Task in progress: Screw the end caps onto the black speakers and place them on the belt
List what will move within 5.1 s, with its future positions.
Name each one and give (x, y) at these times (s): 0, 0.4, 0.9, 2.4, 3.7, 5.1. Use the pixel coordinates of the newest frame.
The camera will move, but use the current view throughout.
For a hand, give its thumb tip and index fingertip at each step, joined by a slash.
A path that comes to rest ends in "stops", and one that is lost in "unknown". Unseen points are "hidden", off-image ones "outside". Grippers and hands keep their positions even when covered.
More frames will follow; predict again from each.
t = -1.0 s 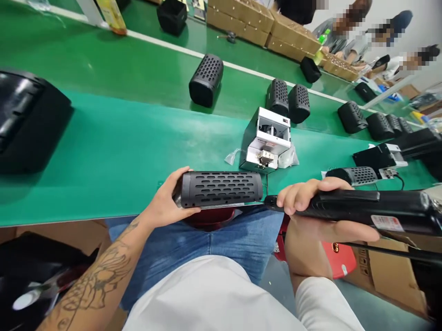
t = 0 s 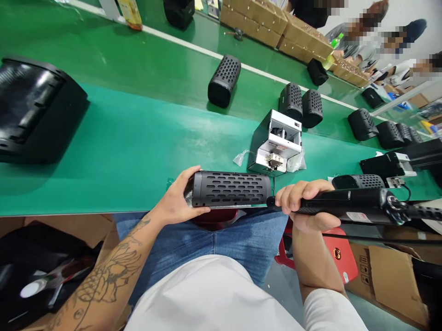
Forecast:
black perforated speaker: (230, 188) (223, 189) (220, 187) (219, 187) (211, 187) (226, 203)
black electric screwdriver: (338, 204) (371, 170) (339, 154) (282, 195) (210, 206) (328, 139)
left hand: (207, 207)/(199, 167) (202, 207)/(190, 170) (200, 206)/(188, 169) (202, 208)/(189, 169) (208, 208)/(194, 165) (207, 231)/(228, 218)
right hand: (331, 231)/(302, 200) (374, 180)/(330, 159) (351, 152)/(321, 145) (265, 230)/(248, 195) (179, 244)/(180, 192) (319, 121)/(311, 133)

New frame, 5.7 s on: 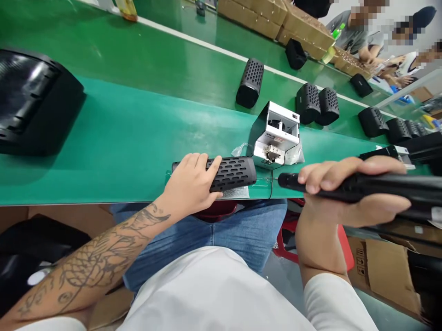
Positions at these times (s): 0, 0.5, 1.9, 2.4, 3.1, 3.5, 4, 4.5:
black electric screwdriver: (366, 188) (319, 171) (303, 166) (332, 129) (309, 178) (272, 163) (262, 171) (326, 133)
left hand: (218, 191)/(222, 161) (217, 190)/(220, 161) (217, 190)/(219, 158) (208, 186)/(206, 154) (200, 196)/(182, 151) (203, 197)/(183, 150) (203, 198)/(184, 152) (201, 200)/(188, 159)
right hand: (394, 194)/(355, 167) (297, 182)/(287, 166) (269, 176)/(274, 175) (317, 117)/(315, 127) (296, 187)/(283, 167) (230, 177)/(239, 169) (217, 198)/(227, 184) (299, 119)/(299, 126)

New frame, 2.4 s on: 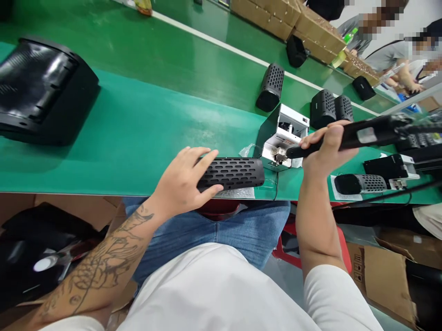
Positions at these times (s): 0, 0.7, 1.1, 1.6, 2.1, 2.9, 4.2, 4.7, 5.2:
black perforated speaker: (224, 173) (227, 174) (226, 173) (224, 174) (227, 176) (228, 176) hidden hidden (203, 177)
black electric screwdriver: (349, 136) (335, 184) (297, 167) (284, 174) (346, 141) (339, 147) (235, 173) (226, 159) (230, 170)
left hand: (218, 184)/(218, 152) (207, 193)/(193, 148) (210, 195)/(194, 147) (210, 195)/(195, 149) (209, 197)/(199, 156) (210, 197)/(197, 153) unknown
right hand: (335, 124)/(331, 133) (325, 192)/(304, 172) (255, 178)/(257, 170) (237, 197)/(245, 184) (320, 125)/(317, 131) (319, 132)/(322, 139) (144, 207)/(191, 188) (144, 197)/(186, 182) (148, 226)/(197, 191)

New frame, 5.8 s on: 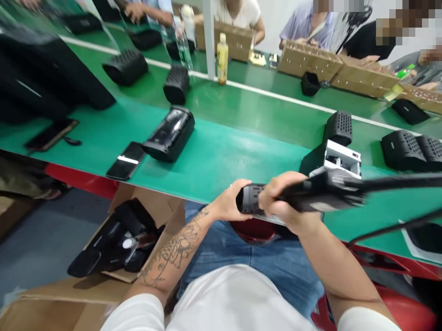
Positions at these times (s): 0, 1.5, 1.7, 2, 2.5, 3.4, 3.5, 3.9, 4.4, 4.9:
black perforated speaker: (256, 200) (266, 107) stops
black electric screwdriver: (314, 192) (304, 191) (342, 200) outside (401, 177) (411, 221) (406, 217) (386, 220) outside (405, 183)
black perforated speaker: (177, 85) hidden hidden (239, 146) (275, 199) (275, 198) (274, 198) (270, 199) (273, 199) (274, 198)
right hand: (276, 215)/(283, 203) (295, 194)/(288, 195) (326, 194)/(322, 194) (421, 190)/(418, 195) (381, 165)/(373, 170) (367, 214)/(364, 213) (363, 210)/(361, 210) (335, 213)/(338, 212) (386, 205)/(388, 201) (381, 170)/(378, 176)

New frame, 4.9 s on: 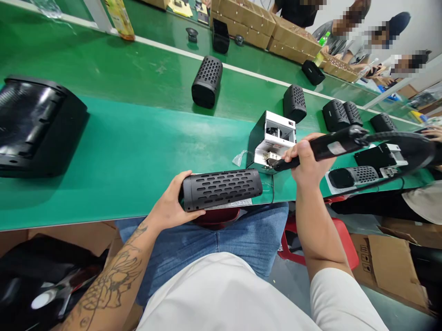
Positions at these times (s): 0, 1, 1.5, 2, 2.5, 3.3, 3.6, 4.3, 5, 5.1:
black electric screwdriver: (321, 149) (283, 185) (272, 188) (319, 136) (340, 160) (220, 195) (214, 201) (323, 131) (369, 195) (360, 203)
black perforated speaker: (221, 188) (222, 189) (219, 189) (223, 188) (224, 187) (207, 191) (200, 192) (230, 205) (225, 186) (226, 185)
right hand: (303, 140)/(304, 145) (227, 202)/(243, 187) (219, 228)/(231, 203) (294, 127)/(297, 135) (314, 146)/(312, 150) (130, 253)/(190, 212) (124, 273)/(189, 219) (303, 118)/(303, 128) (350, 191)/(342, 185) (325, 207)/(321, 199)

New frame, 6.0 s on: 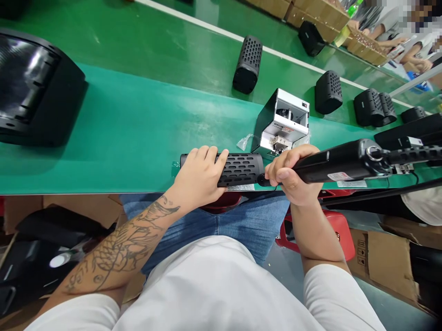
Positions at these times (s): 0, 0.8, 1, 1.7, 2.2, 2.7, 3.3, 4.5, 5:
black electric screwdriver: (325, 165) (339, 119) (338, 117) (314, 135) (282, 160) (314, 140) (336, 126) (208, 152) (200, 156)
black perforated speaker: (228, 169) (226, 164) (225, 162) (230, 169) (231, 169) (228, 170) (223, 170) (202, 170) (199, 170)
left hand: (223, 185)/(226, 153) (224, 180)/(224, 147) (225, 179)/(224, 146) (222, 183)/(228, 151) (222, 183)/(227, 155) (222, 183)/(228, 153) (203, 189)/(188, 148) (208, 189)/(201, 149) (209, 190)/(197, 144)
right hand: (276, 171)/(284, 169) (323, 106)/(322, 113) (317, 109)/(315, 114) unknown

